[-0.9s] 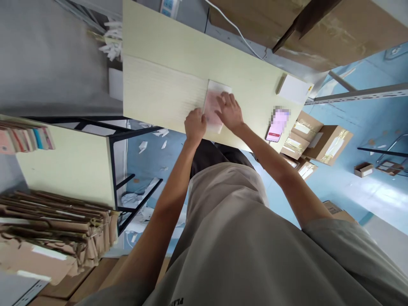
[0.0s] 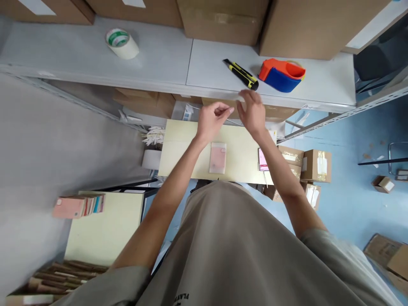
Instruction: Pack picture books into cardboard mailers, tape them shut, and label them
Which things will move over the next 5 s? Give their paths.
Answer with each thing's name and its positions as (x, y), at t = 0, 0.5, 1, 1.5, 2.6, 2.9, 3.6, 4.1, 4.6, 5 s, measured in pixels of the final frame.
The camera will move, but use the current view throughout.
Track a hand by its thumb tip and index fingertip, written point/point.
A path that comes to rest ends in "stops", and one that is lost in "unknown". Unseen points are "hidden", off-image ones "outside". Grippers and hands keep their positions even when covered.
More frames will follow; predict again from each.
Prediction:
yellow and black utility knife: (242, 75) (234, 70) (230, 148) (212, 150) (208, 150) (207, 151) (212, 163) (215, 172) (228, 120) (230, 75)
left hand: (232, 108)/(228, 111) (209, 119)/(212, 119) (215, 163)/(213, 154) (209, 158)/(211, 148) (210, 157)/(212, 147) (210, 156)/(212, 148) (211, 156)/(212, 146) (210, 159)/(210, 150) (215, 130)/(219, 129) (220, 101)/(224, 101)
right hand: (237, 100)/(234, 96) (240, 80)/(238, 73) (231, 153)/(232, 147) (212, 156)/(216, 148) (210, 157)/(213, 149) (211, 159)/(212, 151) (206, 183)/(204, 181) (219, 177)/(217, 174) (228, 130)/(232, 114) (234, 84)/(235, 74)

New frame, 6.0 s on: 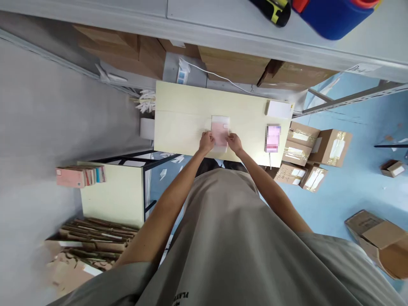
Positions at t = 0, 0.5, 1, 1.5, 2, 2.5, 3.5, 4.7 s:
pink picture book: (220, 133) (230, 130) (246, 124) (254, 110) (249, 124) (243, 124) (244, 129) (269, 134)
white foam wrap sheet: (220, 133) (230, 128) (243, 119) (256, 107) (254, 122) (249, 124) (245, 127) (269, 132)
left hand: (212, 140)/(214, 134) (224, 135)/(219, 128) (234, 127)/(226, 133) (239, 131)/(243, 126) (238, 124)/(235, 118) (235, 125)/(230, 116) (236, 133)/(237, 126) (260, 140)/(256, 131)
right hand: (227, 137)/(227, 134) (227, 131)/(233, 132) (249, 125)/(246, 119) (246, 123)/(242, 123) (265, 124)/(253, 135) unknown

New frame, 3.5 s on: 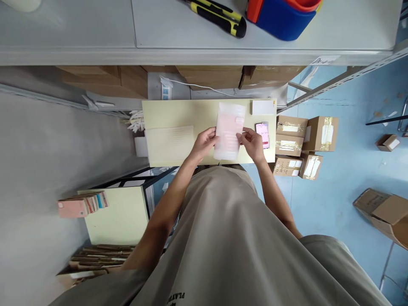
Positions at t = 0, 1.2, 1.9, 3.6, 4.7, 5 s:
pink picture book: (229, 133) (255, 133) (257, 135) (156, 120) stops
white foam wrap sheet: (229, 131) (256, 131) (262, 133) (152, 120) (129, 131) (129, 131)
left hand: (223, 138)/(224, 130) (248, 140)/(243, 132) (247, 145)/(250, 132) (155, 128)/(153, 126) (118, 247)/(127, 239) (111, 290)/(115, 281)
right hand: (236, 133)/(237, 131) (247, 136)/(252, 127) (260, 140)/(261, 142) unknown

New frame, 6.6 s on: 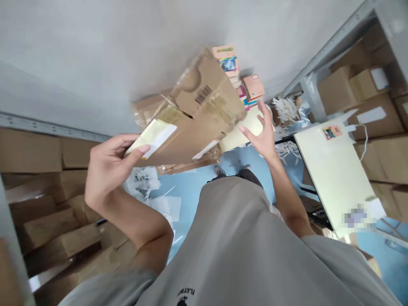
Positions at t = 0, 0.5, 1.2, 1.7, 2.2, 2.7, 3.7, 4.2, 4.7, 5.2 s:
brown cardboard mailer box: (190, 117) (325, 137) (355, 177) (356, 174) (353, 171) (349, 177) (351, 176) (345, 177) (344, 177) (342, 177)
left hand: (149, 148)/(147, 139) (319, 128)/(310, 93) (349, 157)/(345, 152) (347, 156)/(348, 156) (362, 153)/(346, 153) (365, 161)/(346, 160) (355, 169)/(351, 161) (352, 166)/(358, 157) (353, 167)/(352, 162) (354, 164)/(350, 161)
right hand: (239, 128)/(251, 102) (351, 172)/(342, 169) (377, 199)/(368, 203) (376, 190)/(366, 186) (384, 191)/(366, 184) (387, 195)/(369, 192) (382, 199)/(372, 190) (373, 191)/(381, 190) (383, 192)/(369, 190) (382, 193)/(366, 189)

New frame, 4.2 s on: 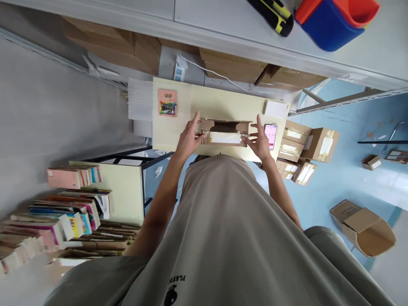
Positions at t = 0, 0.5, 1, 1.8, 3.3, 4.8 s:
orange and blue tape dispenser: (335, 20) (335, 20) (335, 20) (335, 20) (224, 139) (210, 145)
left hand: (206, 135)/(201, 117) (208, 134)/(205, 127) (206, 129)/(204, 126) (232, 99)/(229, 90) (208, 147)/(200, 124) (189, 131)/(190, 137)
right hand: (240, 137)/(251, 117) (244, 133)/(243, 130) (245, 133)/(243, 130) (282, 103)/(293, 81) (223, 150)/(234, 139) (202, 150)/(232, 154)

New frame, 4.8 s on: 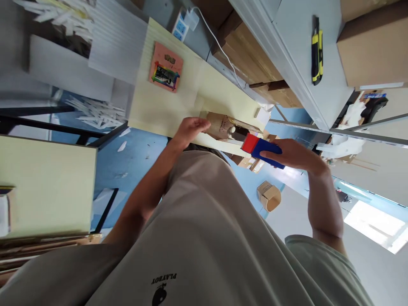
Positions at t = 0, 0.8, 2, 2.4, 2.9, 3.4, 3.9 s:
brown cardboard mailer box: (226, 128) (227, 127) (234, 131) (234, 134) (224, 131) (218, 131) (216, 131)
orange and blue tape dispenser: (263, 150) (258, 143) (250, 149) (260, 147) (252, 141) (256, 144) (280, 151)
left hand: (218, 126)/(211, 129) (220, 120)/(217, 122) (228, 134)/(230, 129) (224, 139)/(227, 127) (223, 133)/(219, 124) (223, 127)/(223, 130) (222, 125)/(221, 128)
right hand: (253, 153)/(270, 158) (252, 145)/(267, 153) (248, 153)/(261, 157) (254, 147)/(265, 153) (247, 143)/(252, 143) (253, 145)/(251, 143) (275, 152)/(281, 155)

